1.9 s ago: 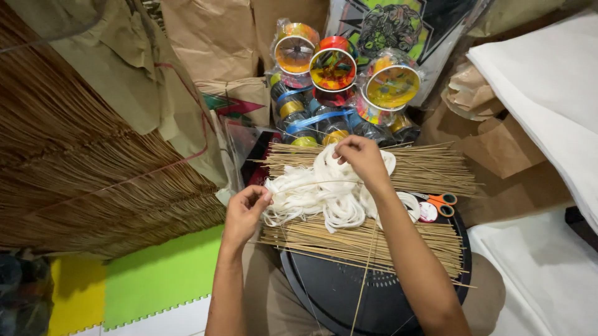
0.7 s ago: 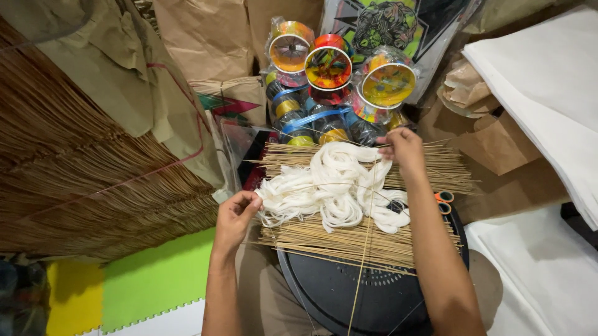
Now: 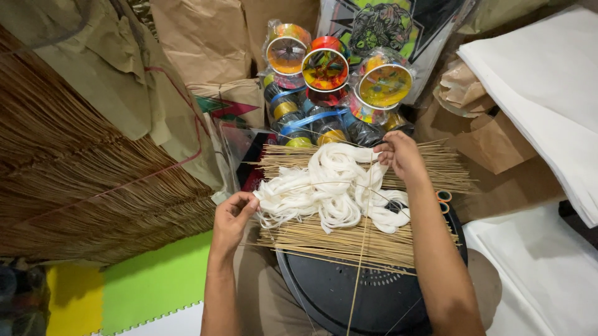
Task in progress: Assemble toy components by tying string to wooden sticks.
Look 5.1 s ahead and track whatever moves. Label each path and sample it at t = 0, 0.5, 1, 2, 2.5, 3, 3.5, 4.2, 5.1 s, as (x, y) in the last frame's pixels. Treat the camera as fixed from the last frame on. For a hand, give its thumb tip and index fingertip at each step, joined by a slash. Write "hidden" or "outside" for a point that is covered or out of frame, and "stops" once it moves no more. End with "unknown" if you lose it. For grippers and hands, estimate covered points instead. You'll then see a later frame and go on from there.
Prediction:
bamboo kite frame with string: (365, 225) (365, 226) (359, 225) (352, 226) (350, 227) (350, 227) (352, 227) (355, 228) (358, 226)
left hand: (257, 201)/(258, 202) (256, 200)/(258, 202) (262, 186)/(258, 180) (372, 174)/(365, 175) (371, 174)/(365, 176) (371, 173)/(367, 176) (374, 174)/(370, 177) (375, 175)/(370, 178) (384, 165)/(375, 162)
right hand: (386, 137)/(386, 136) (378, 143)/(379, 141) (386, 140)/(386, 137) (383, 136)/(384, 136) (389, 138)/(388, 137) (388, 136)/(388, 132) (388, 139)/(382, 137) (383, 157)/(380, 152) (382, 154)/(381, 151)

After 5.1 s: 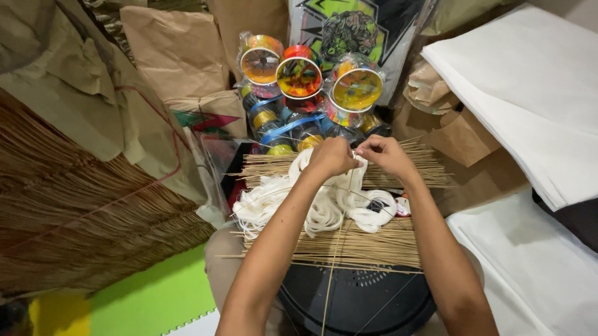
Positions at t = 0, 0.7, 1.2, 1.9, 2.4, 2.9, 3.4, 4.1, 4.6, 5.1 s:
bamboo kite frame with string: (340, 227) (341, 228) (349, 228) (347, 217) (346, 162) (337, 147) (349, 122) (405, 135) (385, 147) (366, 169)
left hand: (360, 166)/(351, 163) (356, 162)/(356, 167) (359, 168)/(359, 162) (361, 144)/(365, 141) (360, 96)/(364, 89) (342, 64)/(336, 73) (344, 30)/(334, 8) (390, 193)/(401, 189) (379, 195)/(392, 199) (365, 209)/(378, 210)
right hand: (358, 154)/(357, 152) (360, 153)/(359, 150) (360, 151)/(361, 150) (367, 131)/(365, 130) (358, 76)/(358, 77) (340, 25)/(340, 38) outside (436, 33)/(433, 44) (410, 44)/(403, 52) (374, 76)/(369, 78)

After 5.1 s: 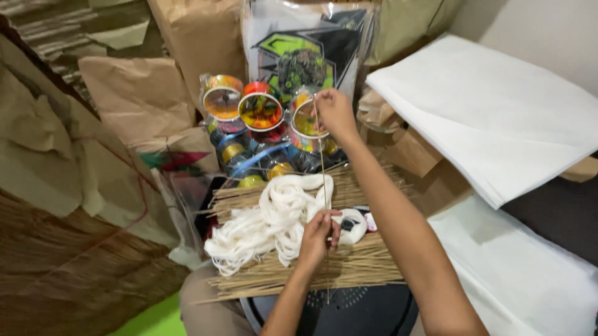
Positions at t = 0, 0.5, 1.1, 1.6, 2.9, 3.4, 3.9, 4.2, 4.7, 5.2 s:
bamboo kite frame with string: (323, 177) (323, 193) (335, 199) (354, 206) (333, 187) (328, 191) (329, 199) (327, 202) (324, 203) (316, 209)
left hand: (328, 214)/(340, 214) (328, 223)/(342, 229) (345, 226)/(356, 231) (362, 229)/(375, 230) (338, 222)/(351, 228) (334, 229)/(346, 234) (332, 224)/(336, 213) (305, 178)/(305, 169) (324, 159)/(316, 156) (320, 148)/(314, 149)
right hand: (317, 97)/(314, 99) (315, 123)/(313, 128) (322, 140)/(324, 146) (337, 148)/(337, 150) (338, 121)/(336, 130) (325, 109)/(323, 116) (323, 115)/(320, 117) (320, 117)/(316, 119) stops

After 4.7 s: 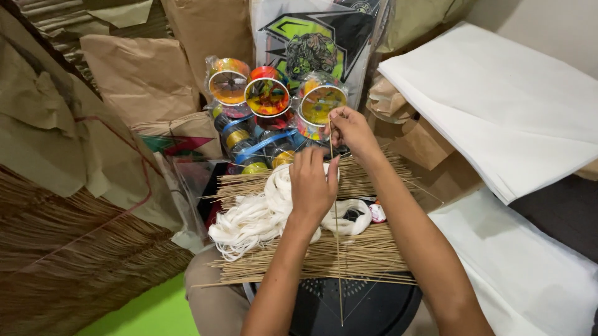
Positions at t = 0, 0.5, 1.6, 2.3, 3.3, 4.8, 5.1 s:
bamboo kite frame with string: (335, 203) (325, 208) (321, 211) (321, 212) (322, 217) stops
left hand: (339, 159)/(329, 155) (334, 146)/(326, 146) (329, 143)/(328, 144) (329, 144)/(326, 142) (331, 149)/(328, 146) (337, 151)/(335, 145) (330, 151)/(330, 145)
right hand: (332, 112)/(328, 116) (333, 115)/(330, 118) (336, 119)/(334, 120) (350, 111)/(344, 111) (344, 120)/(338, 118) (341, 131)/(335, 133) (344, 132)/(337, 131)

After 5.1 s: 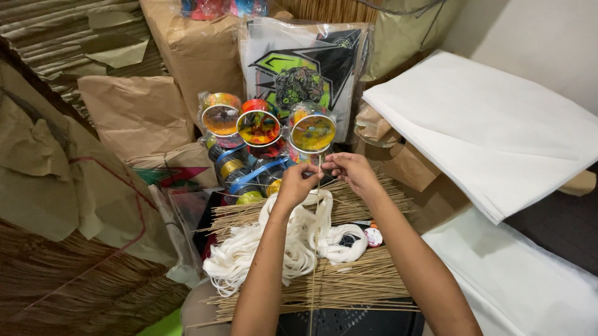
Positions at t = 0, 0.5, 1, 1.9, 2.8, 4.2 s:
left hand: (321, 176)/(320, 170) (320, 177)/(318, 171) (322, 176)/(321, 171) (322, 176)/(320, 172) (324, 177)/(323, 174) (291, 186)/(290, 182)
right hand: (333, 157)/(326, 157) (347, 149)/(341, 148) (350, 149)/(350, 143) (323, 172)/(320, 168) (324, 161)/(323, 162) (320, 158)/(319, 154)

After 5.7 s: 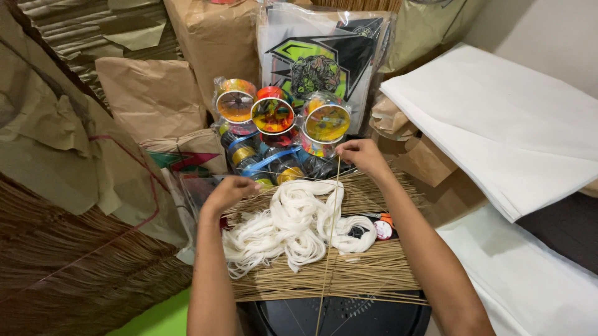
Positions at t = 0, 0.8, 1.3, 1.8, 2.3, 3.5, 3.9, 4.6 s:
left hand: (260, 189)/(263, 188) (338, 172)/(334, 175) (339, 174)/(337, 173) (339, 174)/(341, 169) (336, 173)/(335, 170) (336, 172)/(335, 169) (336, 170)/(337, 161) (336, 164)/(333, 160)

